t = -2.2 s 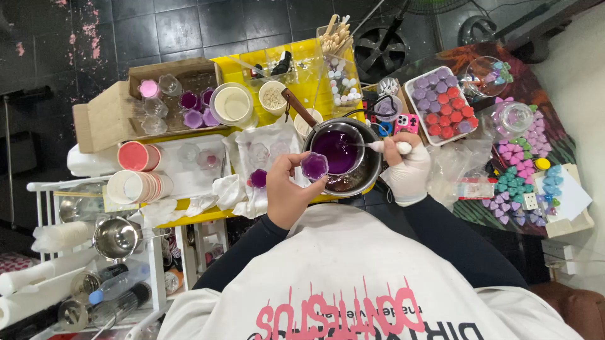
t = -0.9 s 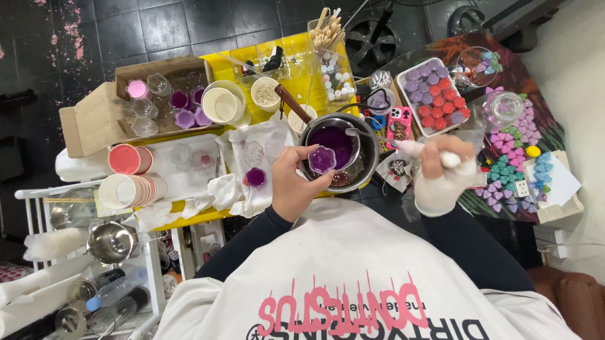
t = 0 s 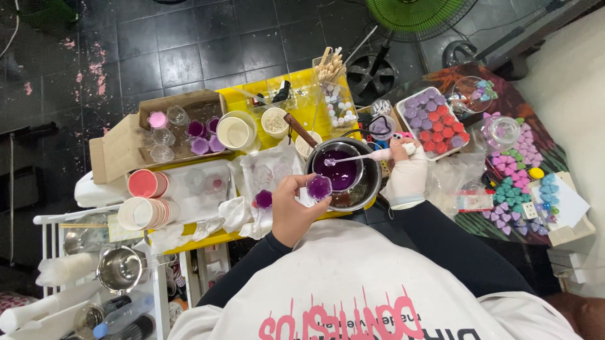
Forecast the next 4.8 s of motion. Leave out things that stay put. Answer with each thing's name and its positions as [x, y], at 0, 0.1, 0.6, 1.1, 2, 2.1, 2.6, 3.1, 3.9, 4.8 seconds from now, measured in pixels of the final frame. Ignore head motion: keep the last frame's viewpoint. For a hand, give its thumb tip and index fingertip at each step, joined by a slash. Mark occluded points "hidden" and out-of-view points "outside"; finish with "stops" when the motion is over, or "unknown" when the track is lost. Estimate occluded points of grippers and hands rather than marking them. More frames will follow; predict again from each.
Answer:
small flower-shaped clear cup: [319, 187] [321, 186] [326, 179] [316, 188] [326, 183] [327, 183] [319, 190] [319, 195] [336, 189] [322, 200]
long spoon with pink handle: [376, 155] [379, 155] [377, 191] [371, 160] [381, 173] [380, 181] [384, 164] [370, 169] [392, 203] [376, 165]
left hand: [326, 199]/[314, 179] [328, 197]/[315, 179] [333, 191]/[319, 173] [325, 199]/[311, 180] [333, 195]/[320, 175] [334, 195]/[321, 175] [327, 201]/[312, 181] [327, 206]/[313, 188] [344, 201]/[329, 181] [331, 213]/[316, 193]
right hand: [396, 141]/[397, 142] [400, 141]/[404, 141] [390, 195]/[399, 196] [383, 153]/[385, 151] [406, 160]/[408, 160] [401, 174]/[405, 173] [400, 160]/[404, 160] [388, 156]/[390, 156] [406, 208]/[416, 208] [397, 150]/[399, 152]

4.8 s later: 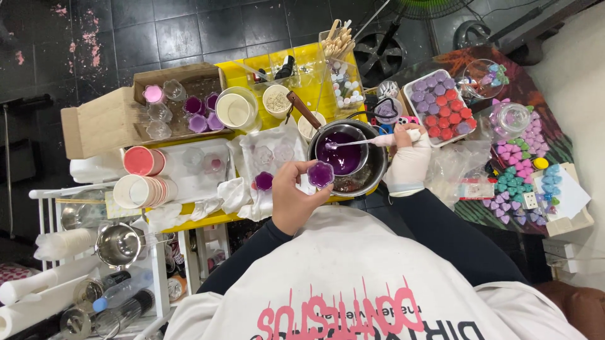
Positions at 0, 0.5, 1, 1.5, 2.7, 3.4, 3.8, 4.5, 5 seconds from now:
small flower-shaped clear cup: [320, 174] [337, 160] [327, 164] [315, 169] [329, 171] stops
long spoon with pink handle: [377, 141] [397, 157] [394, 146] [373, 144] [349, 181] [353, 169] [362, 168] [347, 199] [348, 218]
left hand: [328, 186]/[315, 165] [342, 171]/[329, 151] [333, 176]/[321, 155] [324, 180]/[310, 160] [335, 183]/[323, 160] stops
right hand: [400, 126]/[402, 128] [424, 151]/[427, 151] [412, 146]/[415, 143] [393, 132]/[395, 134] [359, 198]/[349, 183] [371, 188]/[362, 179] [377, 180]/[371, 172] [361, 227]/[356, 219] [374, 255]/[356, 249]

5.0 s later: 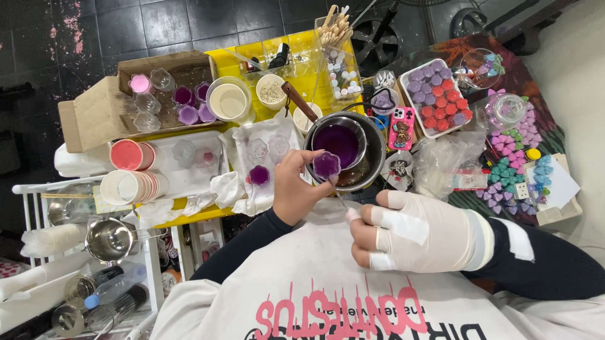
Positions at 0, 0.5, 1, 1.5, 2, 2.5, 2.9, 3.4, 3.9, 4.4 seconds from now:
long spoon with pink handle: [351, 213] [369, 196] [395, 141] [370, 140] [390, 131] [382, 172] [387, 140] [379, 140] [391, 156] [396, 143]
right hand: [378, 250]/[360, 244] [392, 217]/[381, 217] [420, 134]/[423, 133] [389, 126]/[390, 127] [420, 113]/[419, 114] [401, 178]/[408, 179] [405, 135]/[407, 133] [403, 126]/[403, 126] [414, 146]/[418, 146] [416, 139]/[420, 138]

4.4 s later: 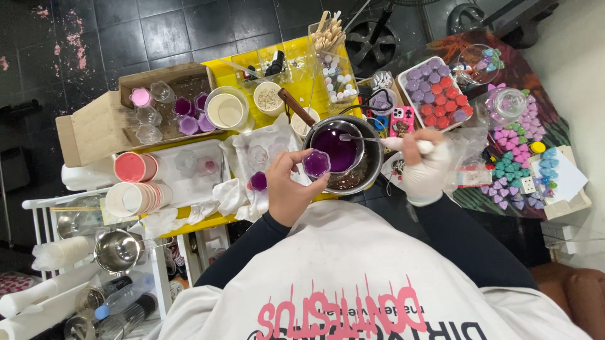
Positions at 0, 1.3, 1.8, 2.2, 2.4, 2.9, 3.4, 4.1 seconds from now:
small flower-shaped clear cup: [316, 163] [332, 163] [322, 166] [318, 167] [318, 167] [337, 159] [329, 161] [315, 170]
long spoon with pink handle: [389, 143] [381, 175] [382, 143] [370, 143] [381, 138] [394, 164] [392, 140] [378, 135]
left hand: [325, 175]/[311, 153] [339, 175]/[326, 153] [332, 178]/[318, 155] [328, 178]/[312, 156] [328, 179]/[314, 156] [345, 171]/[332, 147] [337, 173]/[324, 151] [324, 180]/[308, 160]
right hand: [407, 138]/[411, 137] [395, 181]/[405, 180] [394, 139]/[396, 140] [390, 130]/[391, 130] [406, 125]/[407, 125] [418, 166]/[423, 162] [409, 137]/[413, 134] [401, 119]/[402, 121]

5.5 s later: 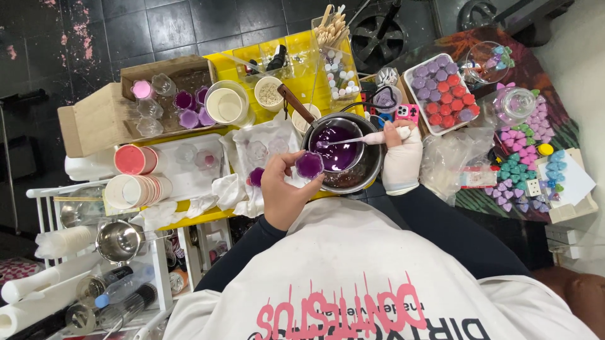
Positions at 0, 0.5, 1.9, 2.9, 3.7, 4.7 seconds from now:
small flower-shaped clear cup: [309, 165] [318, 163] [315, 165] [315, 169] [326, 166] [318, 168]
long spoon with pink handle: [369, 139] [381, 147] [379, 144] [381, 138] [387, 141] [375, 141]
left hand: [319, 177]/[302, 155] [326, 175]/[311, 154] [323, 177]/[308, 156] [324, 181]/[309, 159] [333, 178]/[318, 156] [327, 180]/[311, 158]
right hand: [389, 125]/[391, 126] [412, 133]/[413, 134] [407, 133]/[409, 133] [395, 138]/[398, 136] [416, 129]/[418, 129] [389, 138]/[392, 137]

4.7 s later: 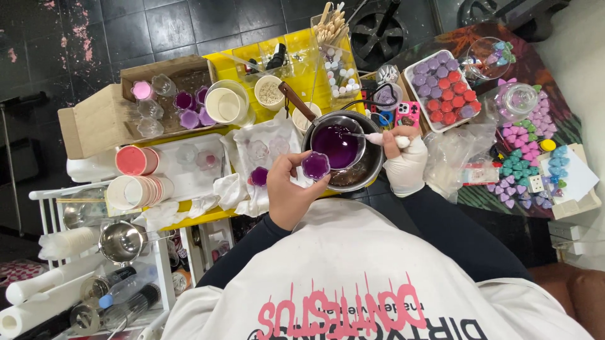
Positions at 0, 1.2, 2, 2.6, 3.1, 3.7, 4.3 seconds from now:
small flower-shaped clear cup: [316, 165] [323, 159] [315, 162] [328, 159] [318, 166] [314, 166] [330, 161]
long spoon with pink handle: [373, 138] [395, 166] [375, 133] [381, 175] [381, 135] [378, 133] [385, 181]
left hand: [325, 178]/[309, 156] [332, 171]/[316, 149] [323, 174]/[308, 153] [336, 171]/[321, 149] [327, 176]/[311, 155] [323, 178]/[308, 156] [337, 174]/[324, 151]
right hand: [387, 135]/[391, 134] [414, 172]/[424, 175] [399, 119]/[400, 121] [391, 185]/[405, 184] [396, 130]/[400, 130] [404, 117]/[405, 118] [400, 190]/[414, 190]

